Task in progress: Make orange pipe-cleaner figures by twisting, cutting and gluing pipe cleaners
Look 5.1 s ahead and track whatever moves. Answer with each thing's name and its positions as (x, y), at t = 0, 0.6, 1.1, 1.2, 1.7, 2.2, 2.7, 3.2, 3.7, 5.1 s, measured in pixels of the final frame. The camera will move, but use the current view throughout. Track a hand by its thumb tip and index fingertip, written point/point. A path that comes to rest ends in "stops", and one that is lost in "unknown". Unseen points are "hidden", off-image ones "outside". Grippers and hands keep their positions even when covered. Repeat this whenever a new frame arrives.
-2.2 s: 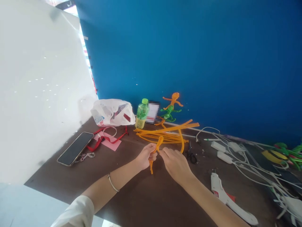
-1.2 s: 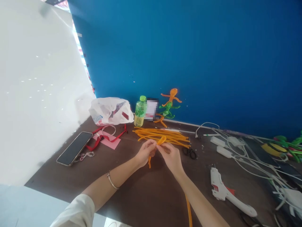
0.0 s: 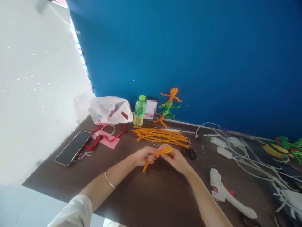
orange pipe-cleaner piece with looped head: (156, 155) (159, 152) (159, 150) (158, 149) (157, 147) (161, 149) (154, 145) (151, 145) (156, 149) (156, 150)
left hand: (159, 151)/(158, 154) (161, 152)/(160, 153) (161, 150)/(159, 150) (159, 147)/(158, 150) (159, 146)/(161, 143) (158, 150)/(161, 148) (156, 144)/(156, 144) (152, 140)/(150, 139) (162, 151)/(158, 147) (160, 151)/(156, 147)
right hand: (162, 153)/(158, 151) (162, 151)/(162, 151) (162, 149)/(161, 149) (163, 148)/(161, 149) (168, 145)/(167, 144) (165, 150)/(166, 149) (167, 152)/(164, 143) (175, 147)/(173, 140) (162, 148)/(162, 145) (162, 148)/(161, 147)

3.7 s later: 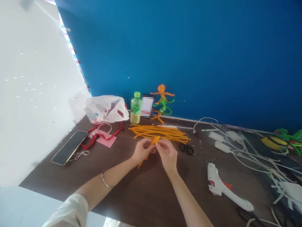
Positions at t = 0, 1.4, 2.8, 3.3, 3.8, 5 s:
green pipe-cleaner figure: (163, 105) (163, 105) (175, 110) (174, 111) stops
orange pipe-cleaner figure: (162, 93) (162, 93) (162, 93) (162, 93) (146, 110) (196, 113)
right hand: (158, 144)/(158, 142) (158, 144)/(158, 143) (176, 109)/(179, 111) (173, 111)/(176, 114) (161, 115)/(157, 114) (194, 116)/(196, 117)

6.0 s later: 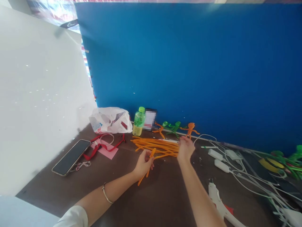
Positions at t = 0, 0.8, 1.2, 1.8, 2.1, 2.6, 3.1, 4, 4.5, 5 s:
orange pipe-cleaner piece with looped head: (151, 159) (153, 165) (156, 167) (156, 170) (155, 171) (154, 171) (155, 170) (155, 168) (156, 166) (155, 165)
left hand: (155, 156)/(152, 155) (156, 161)/(155, 158) (159, 166)/(157, 163) (161, 170)/(157, 164) (161, 171)/(158, 165) (160, 169)/(156, 165) (161, 169)/(158, 166) (160, 169)/(157, 164) (160, 168)/(158, 162) (160, 165)/(160, 163)
right hand: (183, 138)/(181, 136) (158, 163)/(157, 160) (160, 163)/(160, 163) (161, 162)/(159, 164) (160, 161)/(158, 164) (160, 162)/(156, 162) (163, 161)/(160, 165) (160, 162)/(157, 162) (159, 162)/(158, 162) (162, 161)/(159, 161)

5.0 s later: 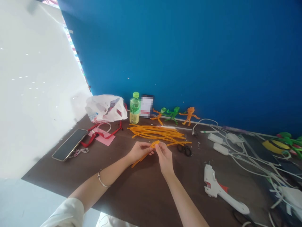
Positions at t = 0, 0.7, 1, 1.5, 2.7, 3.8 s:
left hand: (154, 149)/(156, 146) (152, 145)/(152, 144) (153, 147)/(154, 148) (154, 148)/(153, 148) (156, 151)/(153, 149) (153, 148)/(152, 153)

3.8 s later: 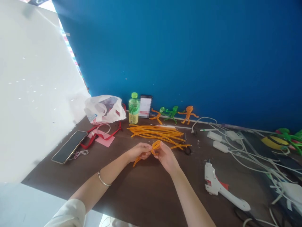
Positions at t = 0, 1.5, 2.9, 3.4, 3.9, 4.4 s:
left hand: (153, 148)/(151, 152) (154, 147)/(153, 151) (152, 145)/(153, 150) (152, 146)/(155, 144) (152, 146)/(155, 151) (152, 146)/(153, 152)

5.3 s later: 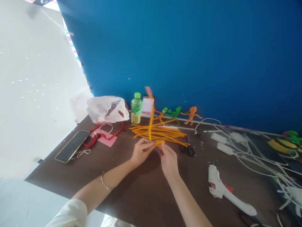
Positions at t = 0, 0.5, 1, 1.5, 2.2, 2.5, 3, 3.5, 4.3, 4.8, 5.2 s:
left hand: (154, 147)/(156, 142) (154, 147)/(156, 143) (154, 147)/(157, 147) (152, 147)/(157, 144) (153, 144)/(155, 143) (154, 152)/(156, 152) (151, 146)/(153, 147) (154, 145)/(155, 146) (153, 146)/(152, 149) stops
right hand: (162, 143)/(159, 144) (166, 141)/(161, 143) (165, 142)/(161, 143) (164, 143)/(162, 145) (165, 145)/(163, 141) (158, 149)/(155, 139) (159, 150)/(153, 147) (159, 149)/(157, 147) (160, 146)/(158, 148) (156, 147)/(154, 146) (157, 147)/(154, 145)

